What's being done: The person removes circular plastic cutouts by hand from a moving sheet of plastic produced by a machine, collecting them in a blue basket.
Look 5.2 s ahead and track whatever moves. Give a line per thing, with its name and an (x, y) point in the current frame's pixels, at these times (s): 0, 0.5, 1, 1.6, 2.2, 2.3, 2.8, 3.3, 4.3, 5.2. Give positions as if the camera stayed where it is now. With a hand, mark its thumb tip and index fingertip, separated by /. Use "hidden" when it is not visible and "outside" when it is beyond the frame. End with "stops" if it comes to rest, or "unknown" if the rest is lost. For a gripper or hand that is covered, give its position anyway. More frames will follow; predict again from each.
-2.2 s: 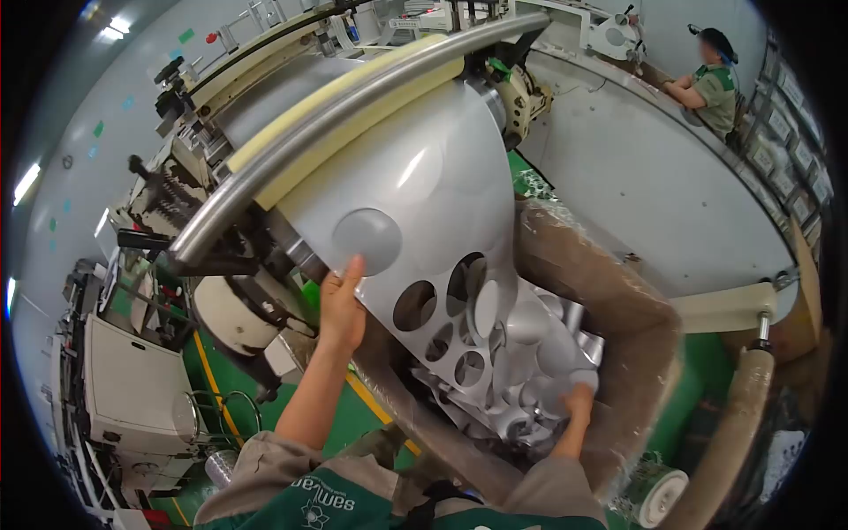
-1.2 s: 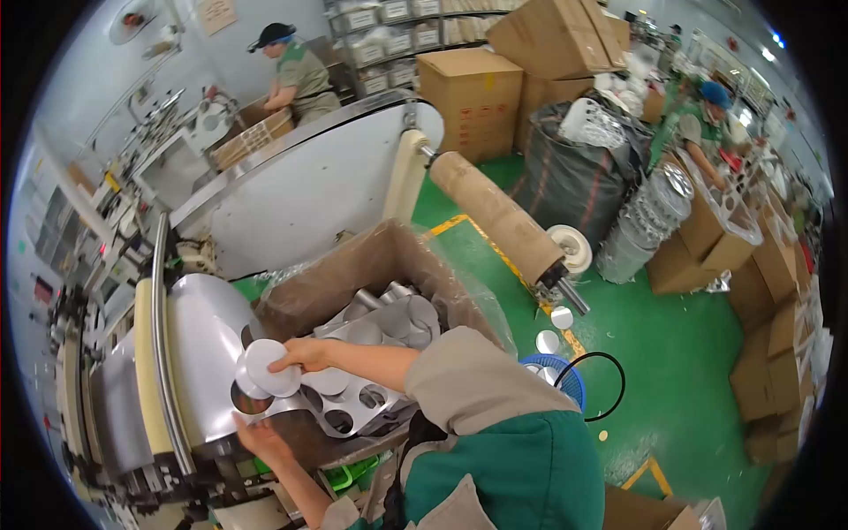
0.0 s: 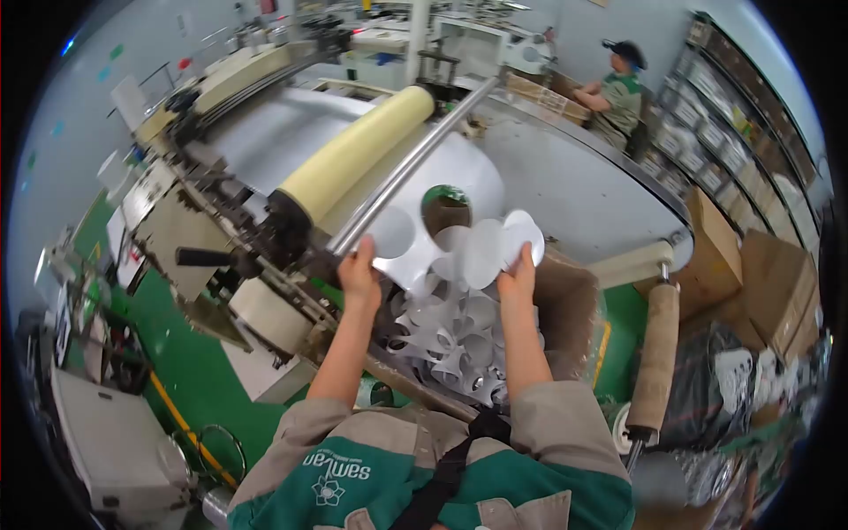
silver plastic sheet with circular holes: (437, 199) (438, 189) (448, 190) (408, 204) (409, 210) (410, 221) (398, 208) (405, 198) (403, 207) (396, 216)
stack of round plastic cutouts: (514, 244) (480, 244) (426, 247) (425, 247) (445, 254) (480, 259) (436, 230) (412, 236) (444, 231) (439, 224)
left hand: (366, 239)/(368, 234) (359, 229)/(363, 225) (377, 247)/(386, 239) (400, 268)/(407, 262) (383, 246)/(394, 244) (367, 242)/(372, 237) (362, 245)/(370, 239) (396, 260)/(401, 252) (363, 244)/(370, 237) (352, 240)/(365, 233)
right hand: (528, 242)/(518, 234) (484, 246)/(487, 235) (422, 250)/(420, 233) (427, 246)/(426, 237) (454, 254)/(445, 246) (486, 259)/(476, 253) (445, 227)/(435, 219) (411, 231)/(409, 227) (458, 228)/(446, 223) (447, 219)/(440, 211)

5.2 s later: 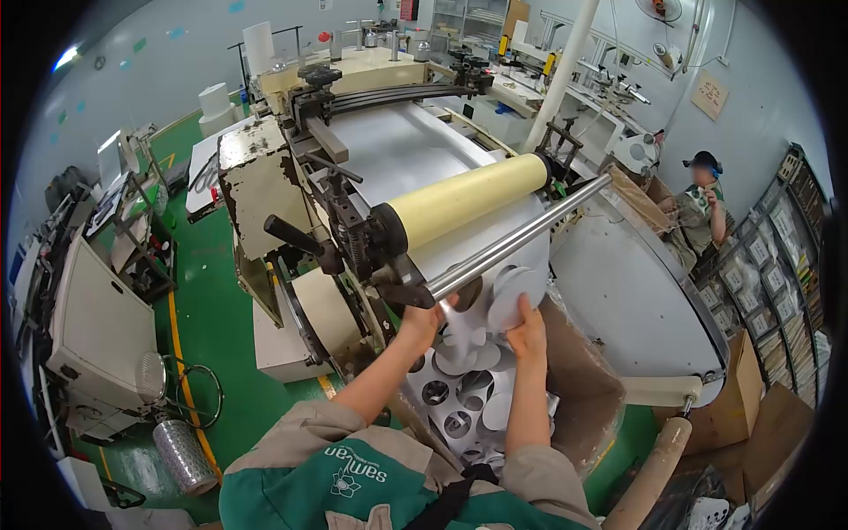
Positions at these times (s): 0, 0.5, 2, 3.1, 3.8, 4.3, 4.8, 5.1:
silver plastic sheet with circular holes: (484, 276) (519, 262) (512, 272) (509, 250) (499, 267) (516, 257) (502, 272) (499, 278)
stack of round plastic cutouts: (515, 297) (495, 302) (535, 329) (494, 280) (523, 293) (500, 303) (504, 346) (542, 383)
left hand: (435, 280)/(448, 279) (442, 292)/(448, 283) (423, 264)/(434, 260) (431, 273)/(439, 264) (428, 261)/(443, 254) (452, 292)/(460, 281) (474, 327)/(487, 326) (457, 303)/(457, 296)
right hand: (526, 296)/(521, 285) (498, 304)/(497, 292) (543, 328)/(542, 320) (498, 277)/(494, 267) (530, 292)/(525, 279) (509, 301)/(510, 291) (507, 345)/(509, 325) (551, 384)/(552, 375)

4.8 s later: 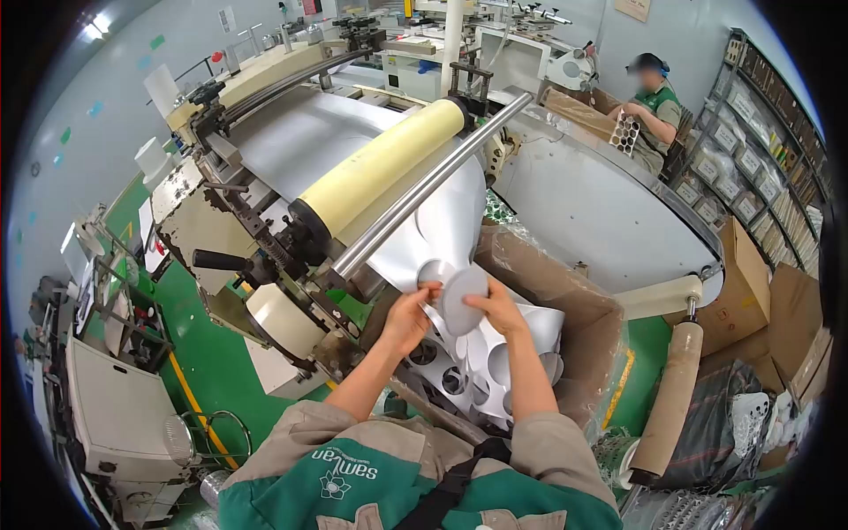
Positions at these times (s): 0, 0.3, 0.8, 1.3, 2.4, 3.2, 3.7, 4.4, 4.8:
silver plastic sheet with circular holes: (435, 225) (434, 232) (430, 219) (428, 210) (436, 231) (431, 233) (417, 231) (408, 237) (417, 244)
stack of round plastic cutouts: (464, 299) (524, 325) (454, 283) (434, 251) (516, 252) (509, 255) (411, 250) (429, 246) (506, 247)
left hand: (423, 289)/(437, 285) (397, 270)/(399, 263) (417, 288)/(422, 287) (394, 262)/(401, 256) (371, 255)/(380, 245) (374, 258)/(382, 247) (380, 261)/(390, 252) (394, 269)/(407, 261) (360, 246)/(373, 246)
right hand: (466, 297)/(464, 276) (532, 323)/(532, 313) (465, 278)/(454, 267) (446, 253)/(442, 237) (523, 253)/(514, 244) (516, 251)/(508, 245) (407, 248)/(407, 231) (430, 244)/(429, 231) (512, 242)/(508, 234)

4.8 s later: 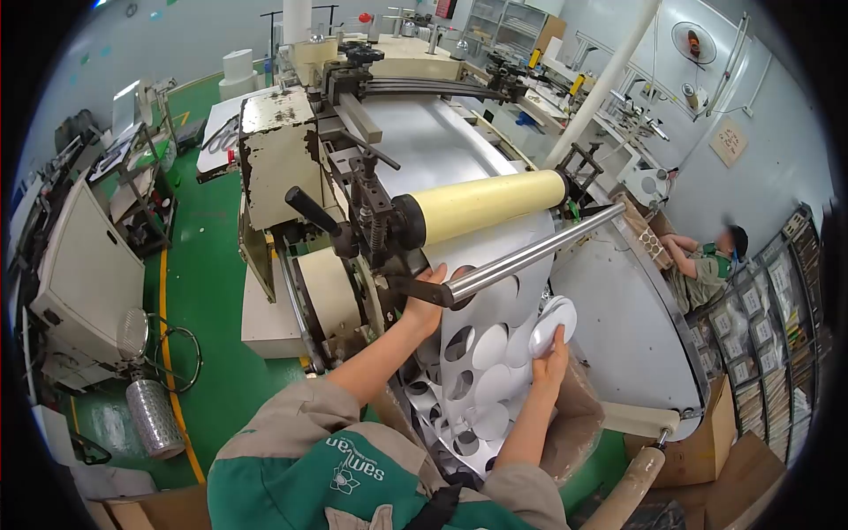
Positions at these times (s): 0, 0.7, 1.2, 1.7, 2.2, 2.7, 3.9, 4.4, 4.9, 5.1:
silver plastic sheet with circular holes: (493, 291) (480, 282) (485, 282) (495, 279) (526, 270) (510, 288) (518, 341) (504, 335) (524, 346) (517, 341)
stack of round plastic cutouts: (553, 326) (511, 308) (523, 296) (530, 320) (508, 293) (548, 338) outside outside outside outside
left hand: (444, 268)/(452, 273) (452, 291)/(465, 292) (452, 292)/(453, 282) (432, 267)/(445, 265) (451, 281)/(459, 275) (442, 254)/(451, 250) (476, 318)/(479, 314) (471, 307)/(476, 300) (474, 346)/(478, 336) (488, 362)/(491, 351)
right hand: (561, 325)/(558, 316) (516, 307)/(519, 293) (530, 292)/(530, 279) (546, 317)/(550, 307) (516, 293)/(511, 280) (559, 338)/(559, 328) outside outside outside (511, 488)/(517, 482)

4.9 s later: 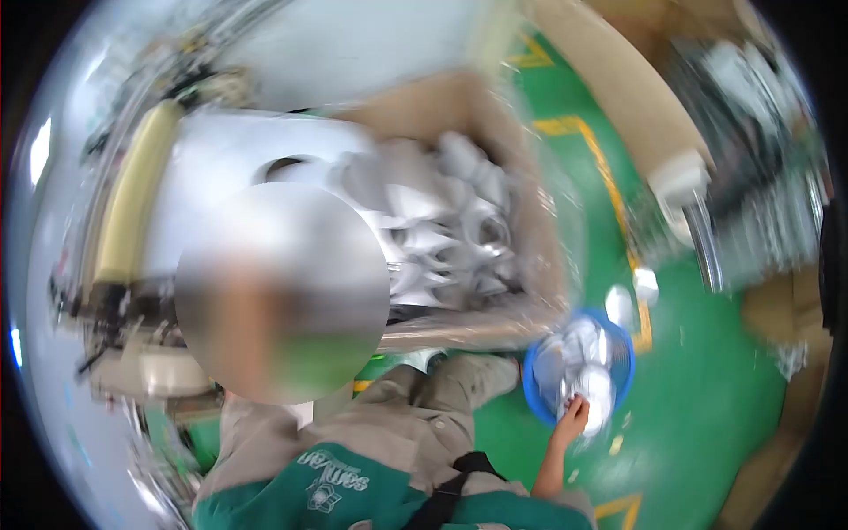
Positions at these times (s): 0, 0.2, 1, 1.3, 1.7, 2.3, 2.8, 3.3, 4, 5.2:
silver plastic sheet with circular holes: (258, 172) (210, 192) (177, 188) (173, 191) (169, 200) (169, 200) (196, 189) (189, 193) (163, 194) (187, 196)
stack of round plastic cutouts: hidden hidden (230, 201) (251, 135) (275, 130) (181, 158) (214, 135) (321, 170) (238, 164) (259, 178)
left hand: (226, 240)/(231, 230) (213, 236)/(223, 224) (205, 238)/(218, 228) (164, 253)/(172, 246) (152, 251)/(162, 242) (147, 263)/(153, 255) (191, 245)/(202, 225) (176, 257)/(193, 227) (149, 257)/(161, 247) (211, 236)/(226, 206)
right hand: (579, 398)/(574, 396) (391, 249)/(390, 233) (230, 194)/(239, 192) (254, 142)/(256, 141) (272, 131)/(280, 124) (180, 157)/(184, 155) (212, 133)/(219, 124) (345, 164)/(339, 161) (235, 163)/(241, 155) (273, 168)/(270, 165)

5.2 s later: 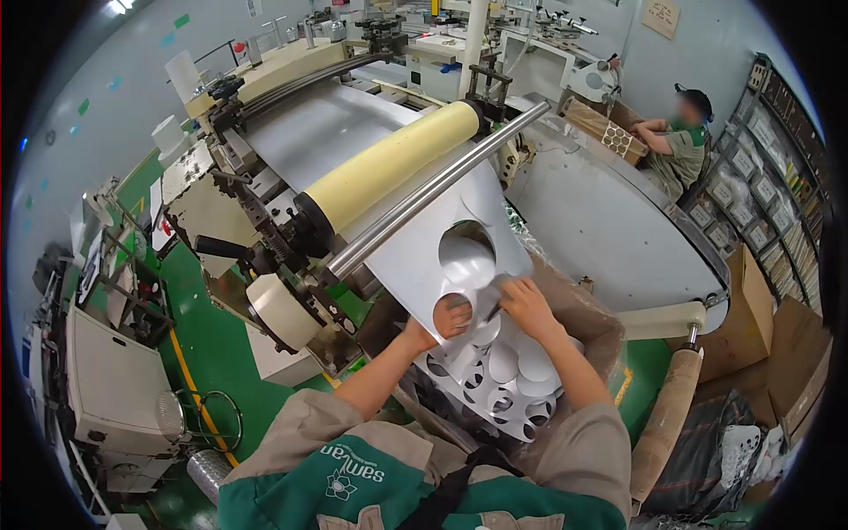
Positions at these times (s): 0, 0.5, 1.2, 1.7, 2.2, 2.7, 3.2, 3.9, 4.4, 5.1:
silver plastic sheet with circular holes: (440, 238) (454, 240) (441, 226) (443, 230) (436, 226) (433, 231) (440, 237) (445, 225) (451, 224) (448, 240)
stack of round plastic cutouts: (493, 299) (509, 347) (474, 266) (498, 274) (511, 261) (477, 252) (506, 335) (431, 273) (423, 265) (497, 317)
left hand: (430, 291)/(461, 292) (417, 292)/(419, 291) (395, 261)/(399, 257) (395, 265)/(403, 260) (350, 250)/(383, 235) (445, 259)/(468, 255) (432, 303)/(432, 302) (402, 275)/(409, 270) (398, 276)/(402, 278) (438, 281)/(462, 281)
right hand: (507, 308)/(508, 306) (521, 363)/(526, 348) (478, 276)/(479, 258) (503, 278)/(496, 263) (519, 261)/(514, 251) (478, 272)/(479, 267) (512, 340)/(522, 318) (447, 278)/(448, 253) (442, 265)/(439, 234) (517, 320)/(518, 310)

